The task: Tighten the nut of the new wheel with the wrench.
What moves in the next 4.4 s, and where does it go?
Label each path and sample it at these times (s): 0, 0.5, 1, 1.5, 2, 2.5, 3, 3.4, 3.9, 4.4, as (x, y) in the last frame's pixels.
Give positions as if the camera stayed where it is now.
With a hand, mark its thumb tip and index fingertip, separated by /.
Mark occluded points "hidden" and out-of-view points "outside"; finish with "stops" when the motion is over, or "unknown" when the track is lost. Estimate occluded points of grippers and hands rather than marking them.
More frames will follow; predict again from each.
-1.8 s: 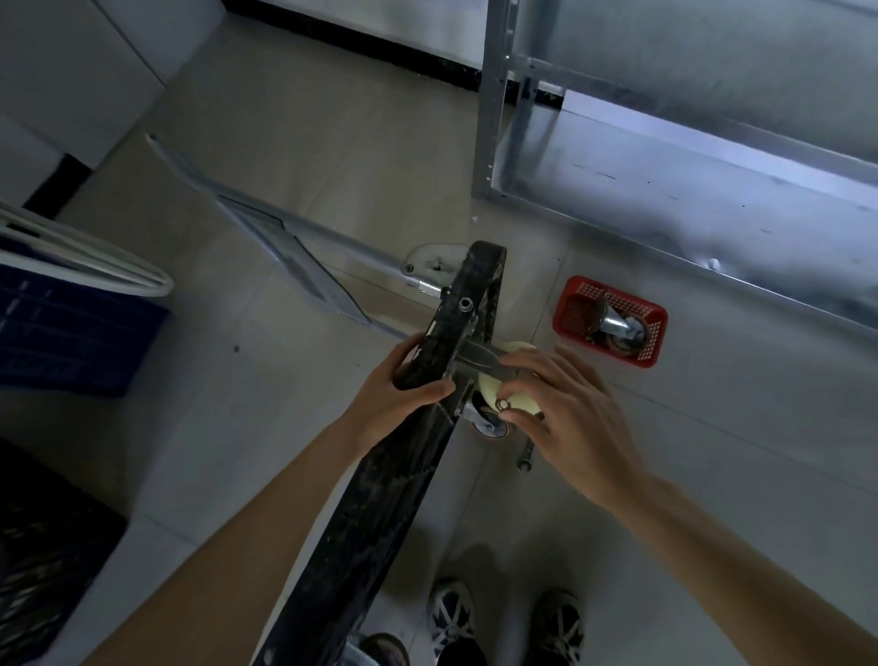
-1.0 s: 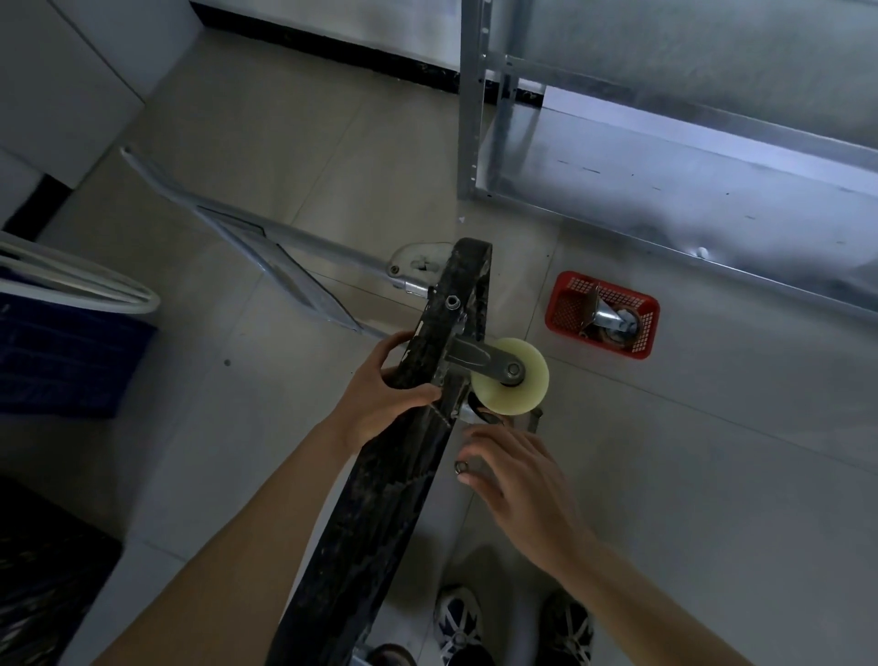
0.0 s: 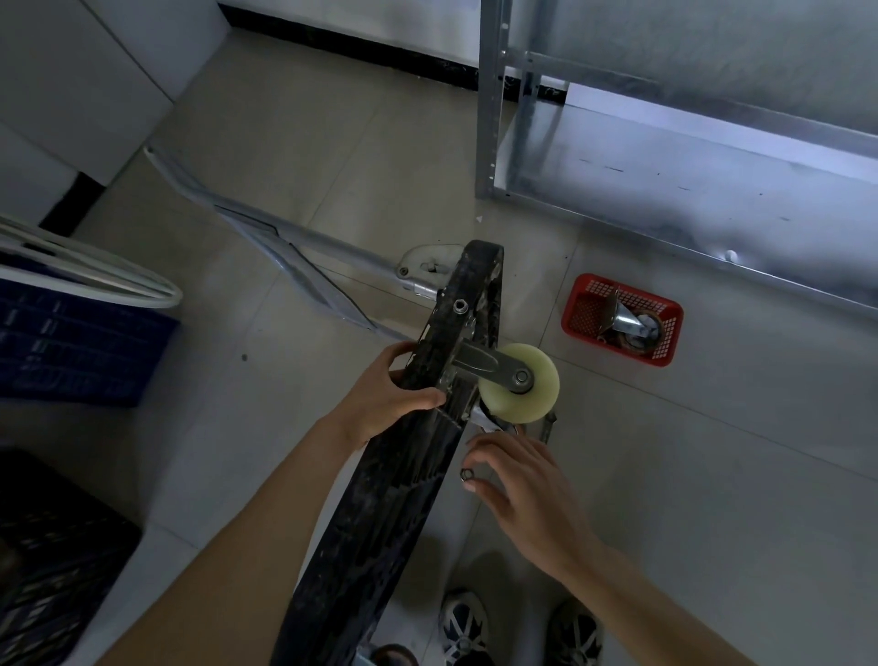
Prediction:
small steel nut: (468, 475) (463, 480) (470, 467) (477, 433) (480, 428) (481, 444) (492, 456) (473, 465) (481, 468) (474, 467)
left hand: (443, 398)/(429, 347) (443, 401)/(423, 353) (443, 397)/(418, 327) (449, 396)/(426, 322) (442, 404)/(430, 336) (447, 394)/(421, 324) (450, 393)/(427, 329) stops
right hand: (466, 484)/(468, 468) (463, 488)/(463, 474) (469, 474)/(469, 461) (478, 436)/(477, 425) (481, 434)/(480, 421) (482, 450)/(481, 435) (493, 464)/(493, 450) (475, 471)/(474, 459) (482, 473)/(482, 461) (474, 473)/(475, 461)

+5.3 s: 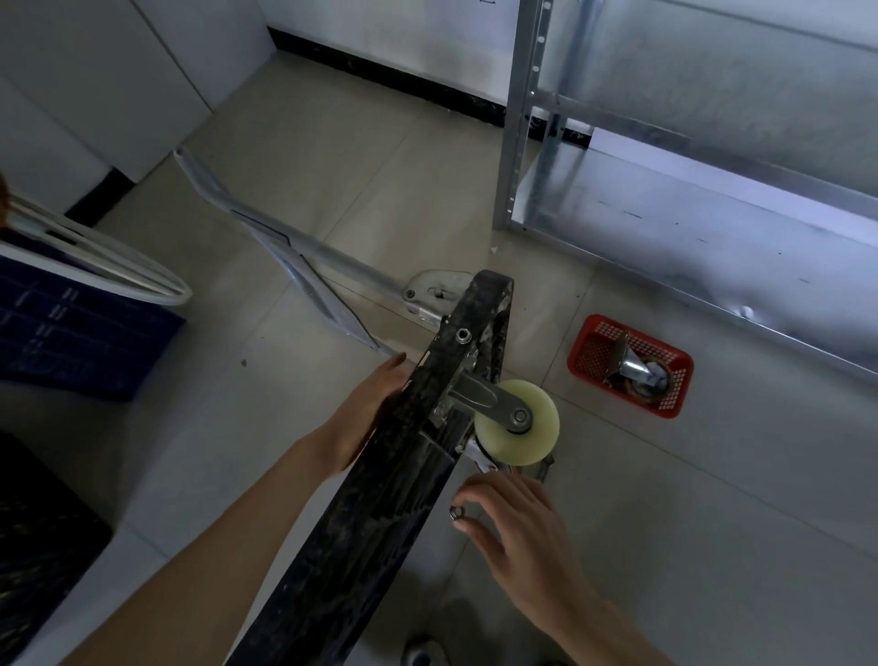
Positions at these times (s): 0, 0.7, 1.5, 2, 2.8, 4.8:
small steel nut: (457, 514) (435, 502) (427, 494) (420, 499) (439, 533) hidden
left hand: (420, 364)/(429, 364) (422, 403)/(423, 376) (411, 397)/(410, 387) (439, 439)/(410, 356) (432, 427)/(421, 372) (409, 415)/(415, 364)
right hand: (457, 522)/(459, 507) (435, 509)/(437, 498) (426, 500)/(429, 488) (418, 508)/(423, 494) (437, 542)/(439, 529) unknown

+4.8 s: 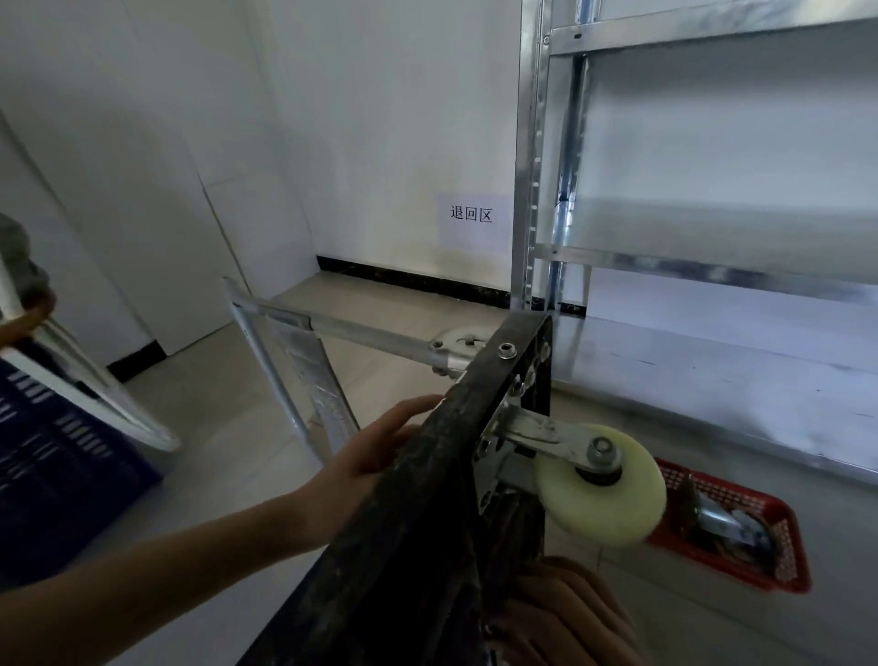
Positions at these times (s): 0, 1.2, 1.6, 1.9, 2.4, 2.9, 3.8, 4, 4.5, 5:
small steel nut: hidden hidden hidden hidden (493, 512) (494, 524) (507, 554) (507, 552) (497, 504) (492, 497)
left hand: (444, 447)/(446, 417) (445, 469)/(449, 440) unknown

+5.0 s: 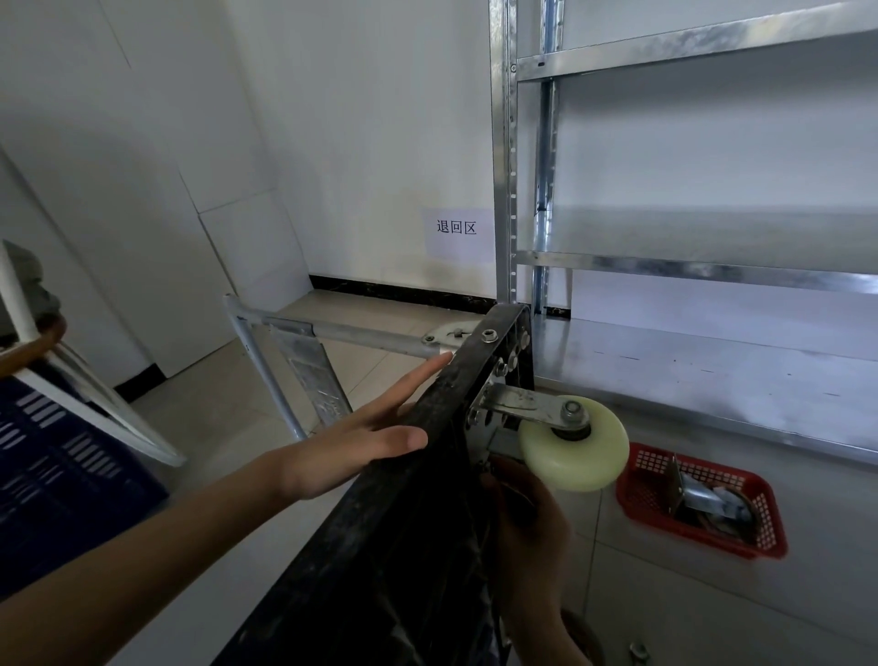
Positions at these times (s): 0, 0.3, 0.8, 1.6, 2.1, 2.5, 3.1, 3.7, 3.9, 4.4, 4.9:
left hand: (432, 436)/(447, 359) (434, 437)/(451, 361) (431, 437)/(451, 359) (430, 437)/(450, 358) (432, 438)/(452, 358) (431, 439)/(451, 360) (433, 441)/(449, 360) (439, 443)/(452, 358) (430, 439)/(450, 361) (432, 439)/(456, 361) (507, 455)/(497, 361)
right hand: (481, 487)/(487, 467) (481, 475)/(484, 469) (487, 484)/(486, 478) (491, 487)/(490, 478) (485, 486)/(487, 466) (480, 493)/(484, 466) (469, 494)/(478, 472) (468, 494)/(476, 479) (476, 491)/(477, 476) (483, 489)/(478, 488) (527, 552)/(523, 547)

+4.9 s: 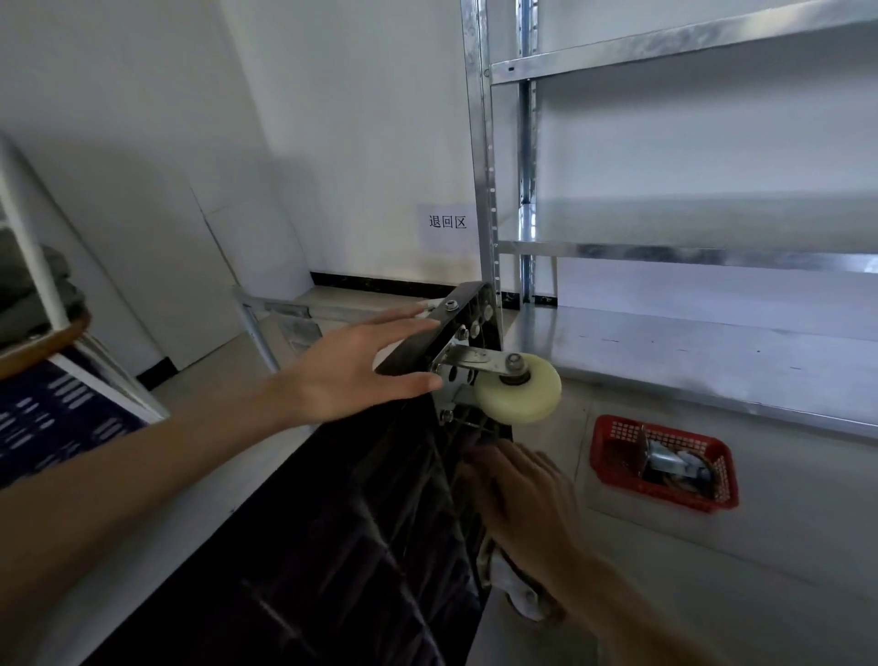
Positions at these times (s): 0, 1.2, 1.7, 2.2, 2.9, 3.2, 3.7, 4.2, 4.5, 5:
open-ended steel wrench: (599, 615) (599, 615) (607, 617) (610, 632) (524, 518) (485, 476) (440, 456) (438, 456) (438, 467) (446, 465)
left hand: (441, 380)/(444, 318) (627, 614)/(610, 596) (612, 627)/(599, 620) (606, 627)/(595, 625) (530, 514)/(520, 516) (488, 474)/(476, 475) (446, 456)/(431, 461) (441, 454)/(430, 465) (441, 467)/(435, 485) (450, 465)/(446, 477)
right hand: (469, 465)/(470, 466) (652, 612)/(644, 577) (674, 638)/(670, 617) (671, 633)/(662, 618) (614, 422)/(607, 400) (482, 333)/(466, 308) (436, 341)/(412, 332) (441, 337)/(415, 334) (442, 337)/(416, 335) (440, 339)/(419, 343)

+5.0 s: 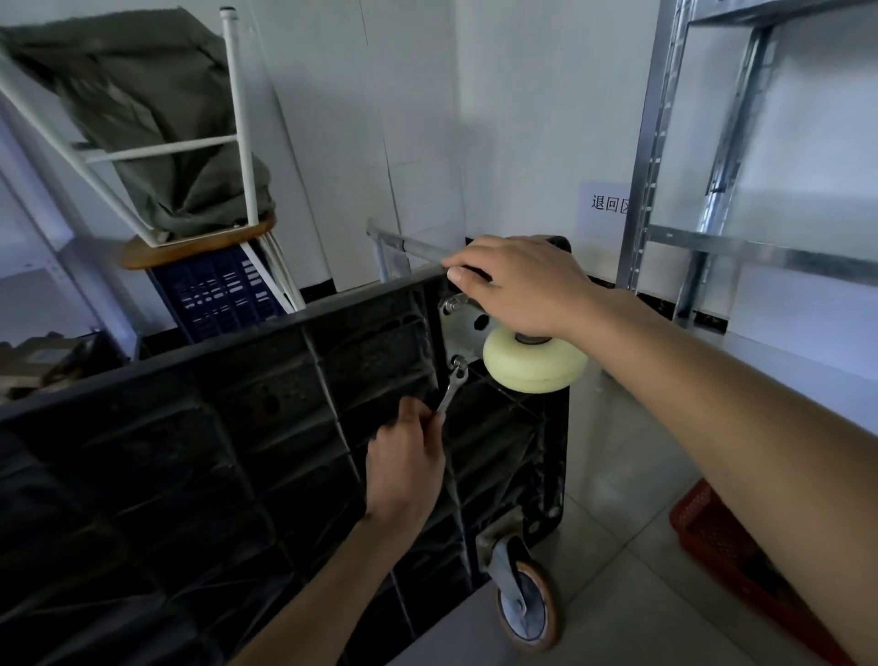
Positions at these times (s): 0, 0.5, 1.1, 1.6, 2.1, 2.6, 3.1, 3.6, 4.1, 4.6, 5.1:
open-ended steel wrench: (442, 409) (443, 404) (425, 380) (430, 406) (444, 410) (454, 403) (441, 399) (472, 440) (513, 458) (575, 546) outside
left hand: (441, 408)/(434, 420) (446, 405)/(436, 416) (430, 380)/(416, 386) (434, 404)/(419, 418) (447, 407)/(440, 421) (462, 403)/(454, 425) (446, 401)/(434, 422) (476, 439)/(464, 461) (514, 456)/(492, 483) (582, 545)/(562, 560) outside
right hand: (453, 265)/(442, 270) (455, 264)/(445, 267) (453, 266)/(445, 271) (453, 264)/(444, 266) (454, 265)/(444, 266) (455, 264)/(446, 266) (457, 262)/(446, 265) (456, 275)/(446, 261) (562, 273)/(549, 239) (652, 470)/(637, 438) (667, 664)/(659, 607)

